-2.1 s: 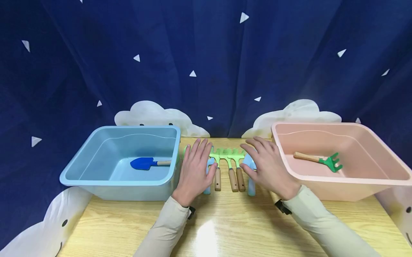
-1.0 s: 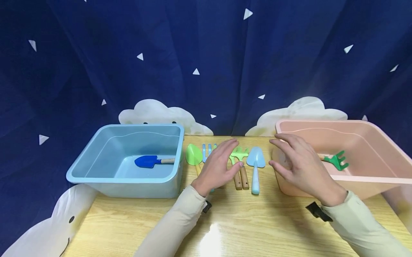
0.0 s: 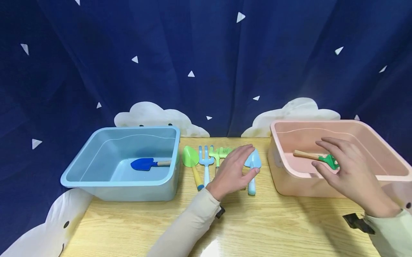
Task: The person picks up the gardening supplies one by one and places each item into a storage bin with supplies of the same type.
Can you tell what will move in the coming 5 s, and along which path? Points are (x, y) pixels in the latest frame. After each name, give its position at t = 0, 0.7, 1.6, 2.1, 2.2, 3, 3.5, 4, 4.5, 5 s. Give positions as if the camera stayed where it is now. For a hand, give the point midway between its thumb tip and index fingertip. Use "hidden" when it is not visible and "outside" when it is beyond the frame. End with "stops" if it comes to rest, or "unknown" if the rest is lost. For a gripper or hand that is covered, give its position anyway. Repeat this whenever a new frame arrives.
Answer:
left hand: (257, 158) (271, 167) (268, 175) (268, 175) (267, 174) (253, 168) (252, 170) (247, 172) (239, 176) (240, 174)
right hand: (315, 152) (352, 165) (351, 176) (354, 179) stops

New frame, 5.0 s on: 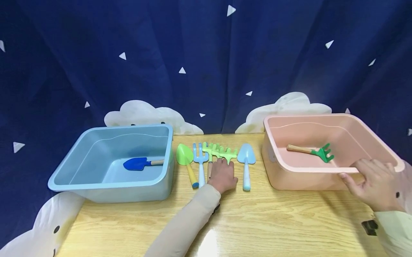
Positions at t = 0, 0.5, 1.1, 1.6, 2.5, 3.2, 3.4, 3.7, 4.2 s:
light green rake with wooden handle: (229, 161) (229, 159) (229, 163) (229, 161) (231, 133) (244, 118) (245, 115) (254, 110) (283, 112)
left hand: (235, 171) (232, 166) (234, 167) (232, 165) (232, 139) (239, 125) (241, 122) (249, 119) (275, 121)

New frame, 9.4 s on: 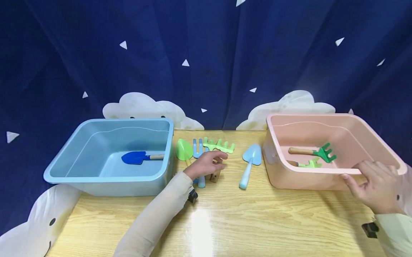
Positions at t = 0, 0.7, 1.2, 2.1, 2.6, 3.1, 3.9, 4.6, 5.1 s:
light green rake with wooden handle: (220, 161) (219, 162) (227, 162) (227, 160) (228, 158) (228, 158) (227, 157) (229, 140) (239, 121)
left hand: (229, 162) (221, 165) (226, 165) (227, 161) (227, 161) (227, 161) (225, 159) (225, 146) (235, 128)

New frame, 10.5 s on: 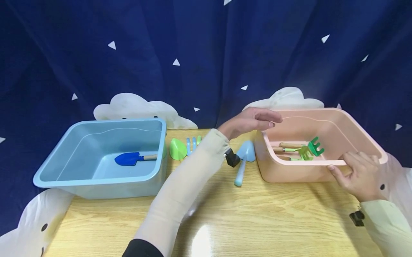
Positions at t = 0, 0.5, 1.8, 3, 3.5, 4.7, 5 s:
light green rake with wooden handle: (200, 140) (200, 140) (200, 140) (203, 159) (203, 158) (210, 156) (212, 157)
left hand: (278, 123) (255, 143) (206, 161) (205, 158) (205, 158) (208, 157) (210, 158)

